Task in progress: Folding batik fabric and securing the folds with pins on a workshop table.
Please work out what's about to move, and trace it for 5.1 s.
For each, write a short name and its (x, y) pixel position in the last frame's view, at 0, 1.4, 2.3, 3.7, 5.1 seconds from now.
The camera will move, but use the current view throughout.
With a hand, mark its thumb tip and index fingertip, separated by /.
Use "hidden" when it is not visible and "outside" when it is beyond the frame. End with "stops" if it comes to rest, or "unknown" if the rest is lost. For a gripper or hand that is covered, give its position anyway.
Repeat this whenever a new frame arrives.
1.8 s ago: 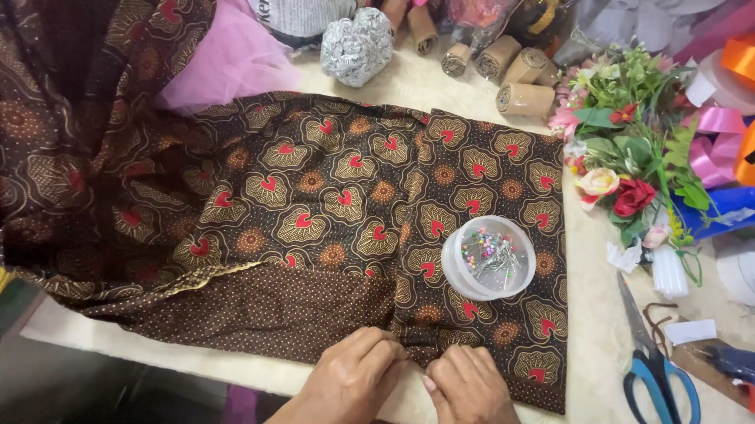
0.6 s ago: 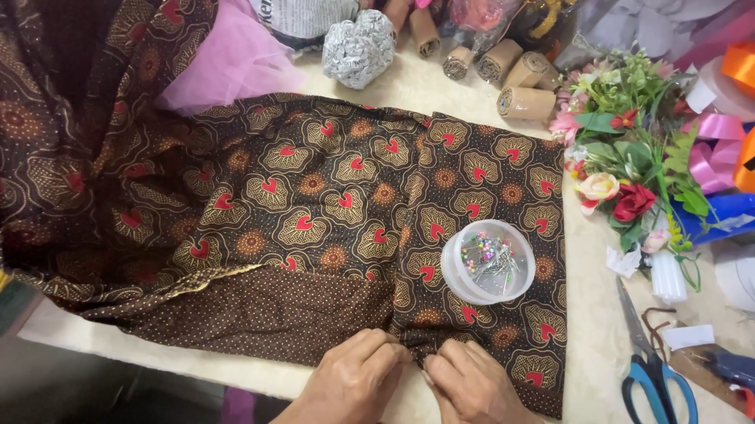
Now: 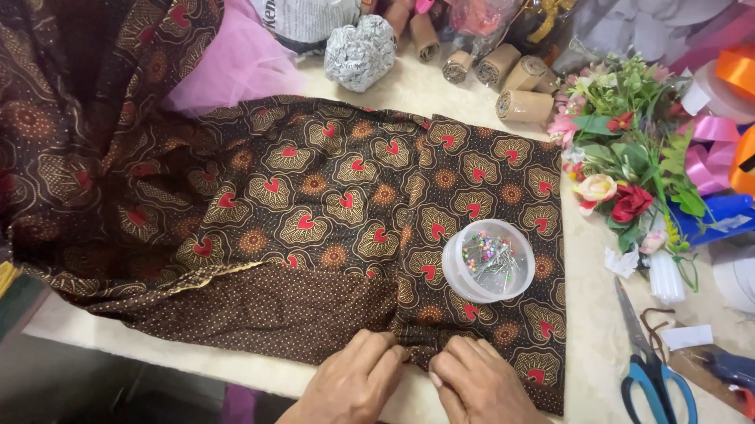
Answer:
left hand: (400, 360)/(400, 348) (403, 355)/(399, 353) (400, 355)/(400, 352) (401, 354)/(402, 352) (433, 372)/(437, 380)
right hand: (437, 376)/(442, 378) (435, 369)/(443, 374) (430, 366)/(448, 363) (422, 359)/(443, 362) (443, 370)/(445, 372)

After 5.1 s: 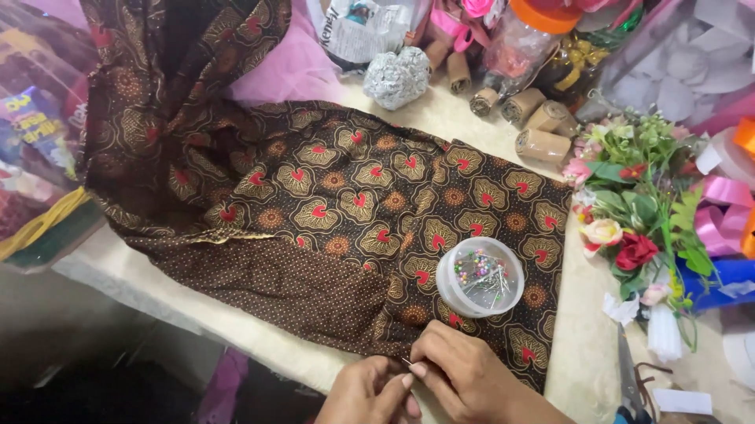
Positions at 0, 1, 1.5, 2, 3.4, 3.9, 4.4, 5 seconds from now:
brown batik fabric: (304, 212) (305, 211) (306, 210) (310, 211) (310, 211) (310, 211) (310, 211) (321, 204)
clear plastic tub of pins: (480, 277) (480, 277) (480, 277) (468, 276) (617, 308) stops
left hand: (411, 376)/(414, 385) (414, 369)/(412, 387) (409, 371)/(405, 387) (413, 421)/(427, 418) (481, 247)/(485, 191) (486, 217)/(487, 169) (481, 212)/(483, 166) (461, 160)/(457, 145)
right hand: (415, 363)/(418, 366) (416, 362)/(408, 345) (413, 358)/(412, 348) (432, 309)/(463, 232) (425, 346)/(443, 287) (421, 348)/(434, 290) (435, 285)/(470, 235) (439, 284)/(467, 235)

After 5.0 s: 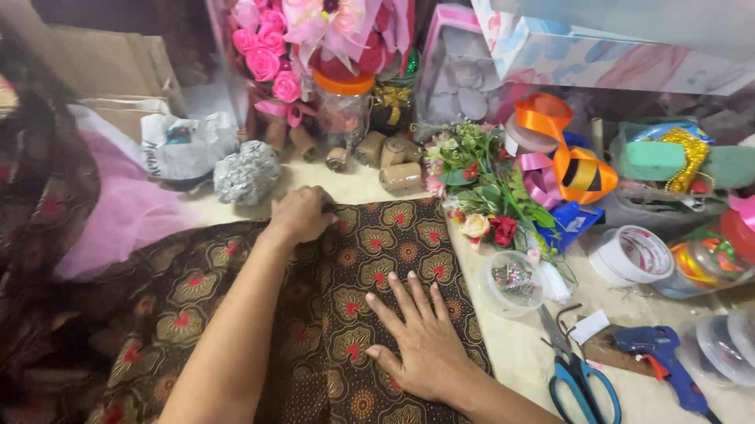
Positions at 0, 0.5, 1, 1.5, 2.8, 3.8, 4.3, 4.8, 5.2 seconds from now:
brown batik fabric: (224, 324) (249, 312) (257, 310) (259, 313) stops
right hand: (367, 346)/(368, 293) (540, 270)/(529, 264) (557, 289)/(524, 285) (559, 293)/(531, 297) (545, 314)/(536, 305) (539, 276)/(527, 270) (566, 308)/(531, 304) (551, 312)/(529, 307) (549, 316)/(541, 314)

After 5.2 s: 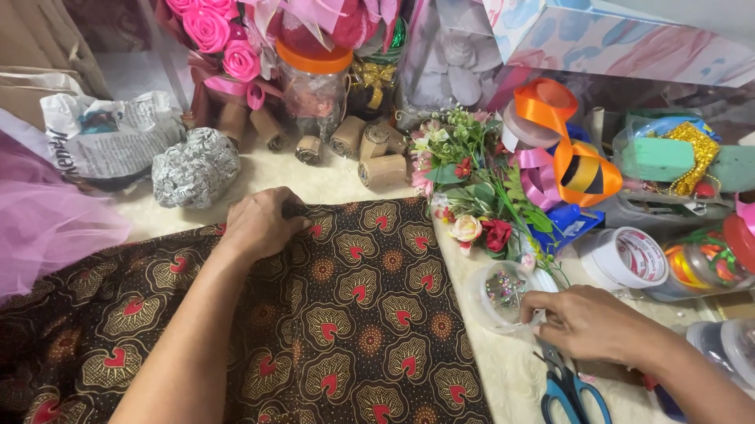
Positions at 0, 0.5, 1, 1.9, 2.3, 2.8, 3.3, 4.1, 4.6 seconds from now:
brown batik fabric: (218, 334) (222, 334) (220, 335) (147, 355) (128, 361) stops
straight pin: hidden hidden (527, 306) (375, 233) (309, 201) (311, 204) (315, 197) (331, 191) (320, 200)
left hand: (307, 221)/(292, 210) (306, 222)/(293, 210) (306, 221)/(293, 210) (303, 219)/(299, 204) (300, 212)/(305, 195) (319, 219)/(314, 212) (311, 213)/(314, 214) (296, 208)/(306, 197) (294, 211)/(299, 203)
right hand: (540, 331)/(531, 327) (522, 328)/(525, 330) (529, 309)/(524, 315) (363, 214)/(360, 214) (322, 203)/(319, 203) (312, 203)/(311, 203) (322, 197)/(314, 191) (339, 187)/(337, 190) (330, 194)/(329, 198)

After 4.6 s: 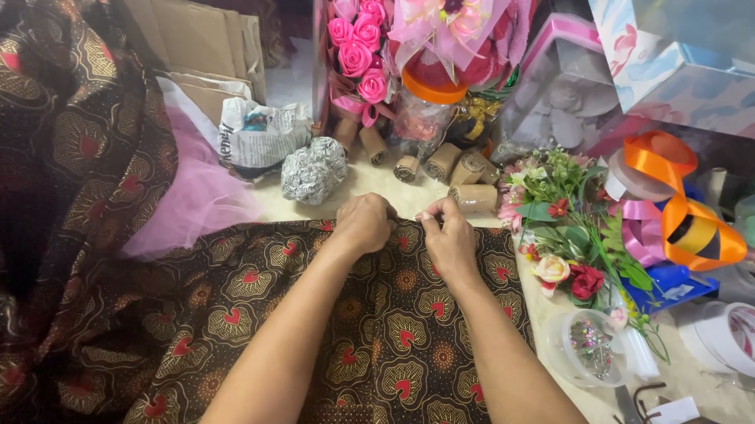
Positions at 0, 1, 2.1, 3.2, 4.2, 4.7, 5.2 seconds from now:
left hand: (388, 225)/(391, 218) (406, 220)/(405, 220) (406, 226)/(405, 226) (406, 226)/(404, 227) (407, 223)/(408, 224) stops
right hand: (429, 215)/(427, 219) (443, 212)/(437, 213) (431, 217)/(429, 221) (428, 224)/(426, 230) (428, 231)/(425, 232) (429, 230)/(429, 230) (436, 227)/(434, 234)

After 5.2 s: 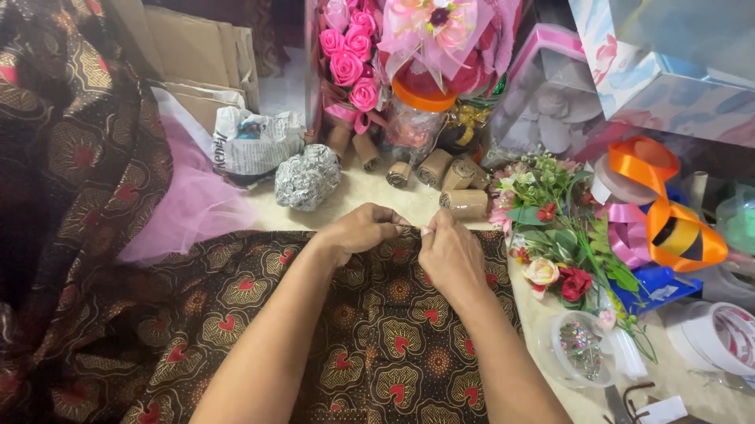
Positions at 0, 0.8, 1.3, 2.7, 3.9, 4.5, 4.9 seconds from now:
left hand: (403, 227)/(407, 231) (404, 235)/(405, 239) (404, 234)/(408, 238) (406, 238)/(408, 236) (401, 242)/(402, 244) stops
right hand: (429, 232)/(428, 238) (423, 238)/(421, 248) (425, 239)/(422, 244) (418, 237)/(415, 249) stops

